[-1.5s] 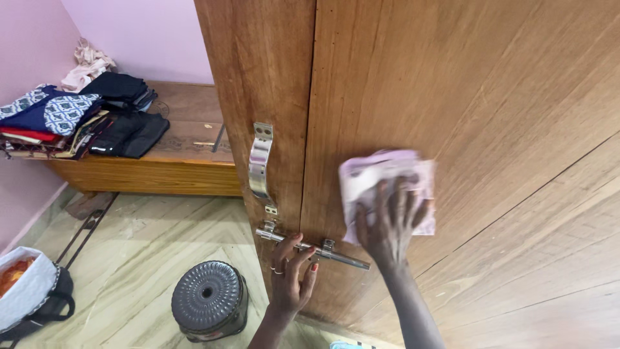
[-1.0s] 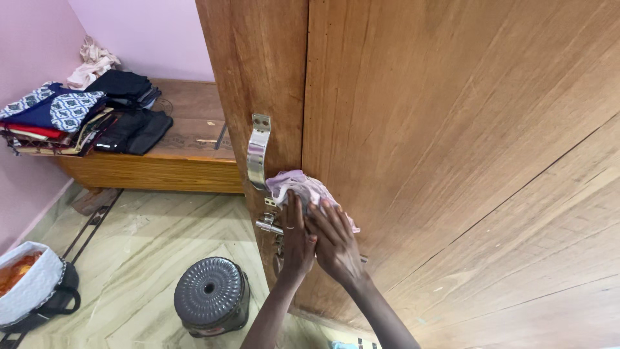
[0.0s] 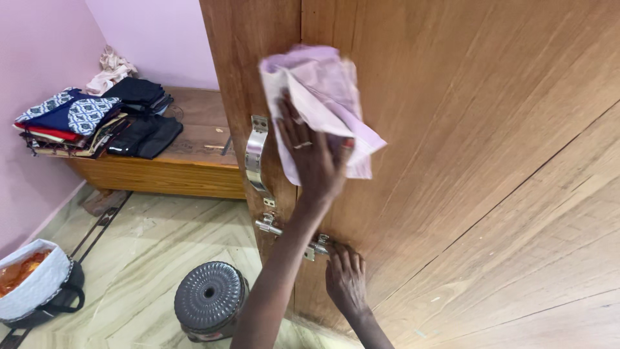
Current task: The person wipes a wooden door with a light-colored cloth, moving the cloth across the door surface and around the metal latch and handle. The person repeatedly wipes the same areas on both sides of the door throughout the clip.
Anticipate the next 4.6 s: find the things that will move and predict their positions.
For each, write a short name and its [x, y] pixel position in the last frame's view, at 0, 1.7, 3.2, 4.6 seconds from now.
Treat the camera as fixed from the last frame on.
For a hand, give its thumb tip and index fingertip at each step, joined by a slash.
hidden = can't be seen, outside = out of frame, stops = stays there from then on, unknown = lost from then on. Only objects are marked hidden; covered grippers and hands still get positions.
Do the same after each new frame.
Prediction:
light pink cloth: [318, 107] [273, 29] [253, 195] [394, 201]
left hand: [356, 142]/[312, 100] [285, 28]/outside [266, 216]/[260, 203] [413, 234]/[406, 200]
right hand: [331, 263]/[333, 245] [332, 265]/[331, 243] [323, 268]/[323, 246] [345, 275]/[348, 253]

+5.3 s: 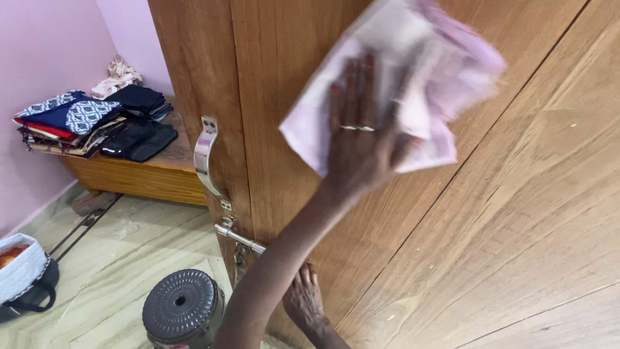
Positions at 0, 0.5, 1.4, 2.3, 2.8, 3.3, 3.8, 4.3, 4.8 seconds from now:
light pink cloth: [397, 87] [456, 261] [298, 171] [266, 208] [325, 234] [423, 254] [277, 234] [253, 238] [253, 246]
left hand: [414, 139]/[410, 94] [448, 304]/[480, 275] [323, 185]/[294, 160] [270, 221]/[253, 208] [319, 241]/[322, 230] [409, 260]/[418, 261] [269, 238]/[274, 229] [252, 250]/[240, 238] [263, 256]/[250, 244]
right hand: [283, 284]/[286, 260] [283, 277]/[287, 252] [296, 277]/[299, 253] [298, 272]/[294, 247] [306, 275]/[305, 266] [297, 279]/[297, 269] [292, 277]/[287, 268] [285, 278]/[279, 269] [288, 273]/[277, 262]

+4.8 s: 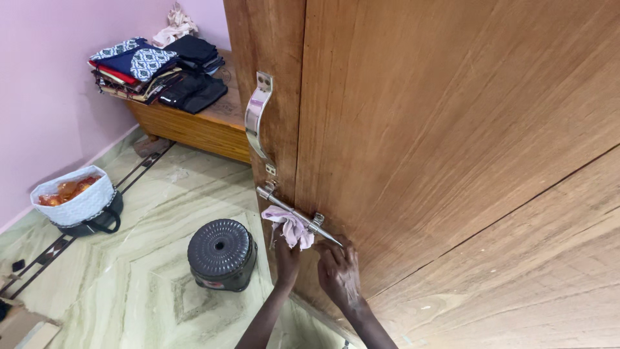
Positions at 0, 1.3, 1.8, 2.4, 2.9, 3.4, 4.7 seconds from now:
light pink cloth: [290, 226] [239, 231] [262, 210] [281, 187] [362, 204] [452, 169] [327, 98]
left hand: [299, 237]/[287, 223] [244, 234]/[240, 228] [266, 211]/[263, 204] [282, 196]/[278, 189] [356, 210]/[362, 197] [440, 205]/[439, 168] [353, 139]/[335, 116]
right hand: [325, 257]/[316, 246] [324, 255]/[315, 246] [321, 255]/[315, 247] [320, 260]/[315, 251] [324, 262]/[318, 252] [323, 269]/[326, 253] [328, 275]/[322, 264]

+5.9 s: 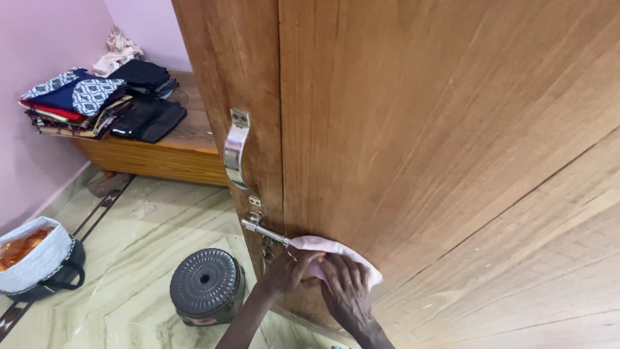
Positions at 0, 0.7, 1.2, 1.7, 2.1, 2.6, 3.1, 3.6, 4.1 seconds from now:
light pink cloth: [337, 259] [548, 245] [469, 215] [385, 171] [319, 127] [329, 19] [442, 14] [460, 223] [457, 175]
wooden door with metal handle and latch: [407, 155] [406, 170] [387, 174] [333, 170] [341, 167] [383, 172] [396, 154] [380, 133] [364, 169]
left hand: [322, 281]/[321, 253] [315, 262]/[309, 250] [309, 263]/[306, 255] [256, 187]/[230, 166] [237, 177]/[227, 144] [266, 182]/[265, 149] [261, 197]/[264, 155] [241, 188]/[244, 153] [238, 199]/[241, 157]
right hand: [326, 282]/[325, 260] [456, 237]/[459, 220] [431, 217]/[434, 200] [343, 186]/[338, 163] [289, 174]/[279, 132] [284, 82]/[284, 6] [344, 64]/outside [397, 249]/[440, 226] [402, 180]/[457, 160]

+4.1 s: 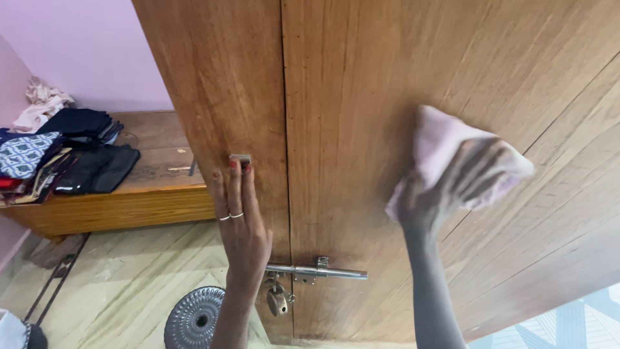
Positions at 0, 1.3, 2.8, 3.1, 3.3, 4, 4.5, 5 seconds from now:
light pink cloth: [460, 163] [319, 196] [479, 241] [535, 197] [411, 192] [382, 219] [348, 198] [371, 180]
wooden door with metal handle and latch: [397, 170] [419, 195] [436, 159] [427, 153] [420, 148] [418, 148] [419, 149] [431, 144]
left hand: [244, 212]/[246, 169] [280, 206]/[253, 176] [339, 274]/[342, 250] [332, 266]/[337, 247] [332, 264]/[332, 244] [328, 265]/[327, 250] stops
right hand: [406, 173]/[458, 148] [311, 235]/[290, 217] [426, 216]/[442, 194] [506, 181]/[572, 164] [378, 209]/[384, 183] [362, 230]/[361, 209] [320, 222]/[306, 200] [331, 202]/[332, 175]

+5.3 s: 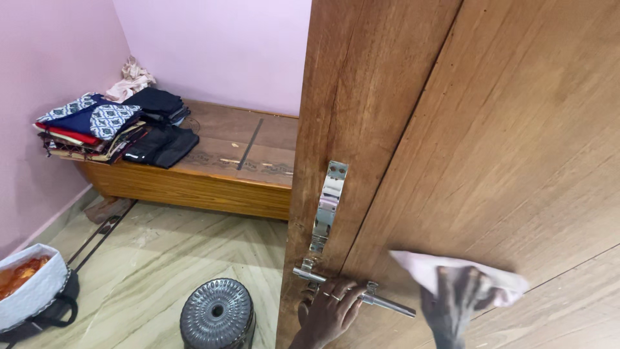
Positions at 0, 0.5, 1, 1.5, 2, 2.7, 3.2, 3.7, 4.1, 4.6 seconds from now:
light pink cloth: [463, 277] [562, 162] [408, 289] [462, 254] [481, 152] [538, 289] [407, 305] [365, 293] [299, 302] [312, 206]
wooden door with metal handle and latch: [470, 189] [475, 186] [491, 173] [493, 185] [481, 218] [457, 229] [448, 213] [435, 210] [454, 231] [437, 213]
left hand: [359, 305]/[362, 288] [363, 308]/[366, 292] [356, 307]/[358, 300] [354, 312]/[357, 301] [359, 309]/[359, 293] [364, 305]/[366, 293] [361, 303]/[364, 290] [320, 298]/[314, 281] [282, 232]/[288, 221] [285, 244]/[288, 227]
right hand: [421, 278]/[442, 261] [492, 173]/[543, 144] [389, 300]/[390, 275] [414, 267]/[449, 243] [437, 172]/[461, 138] [533, 292]/[558, 296] [402, 325]/[404, 299] [362, 310]/[362, 286] [307, 316]/[310, 286] [300, 236]/[297, 210]

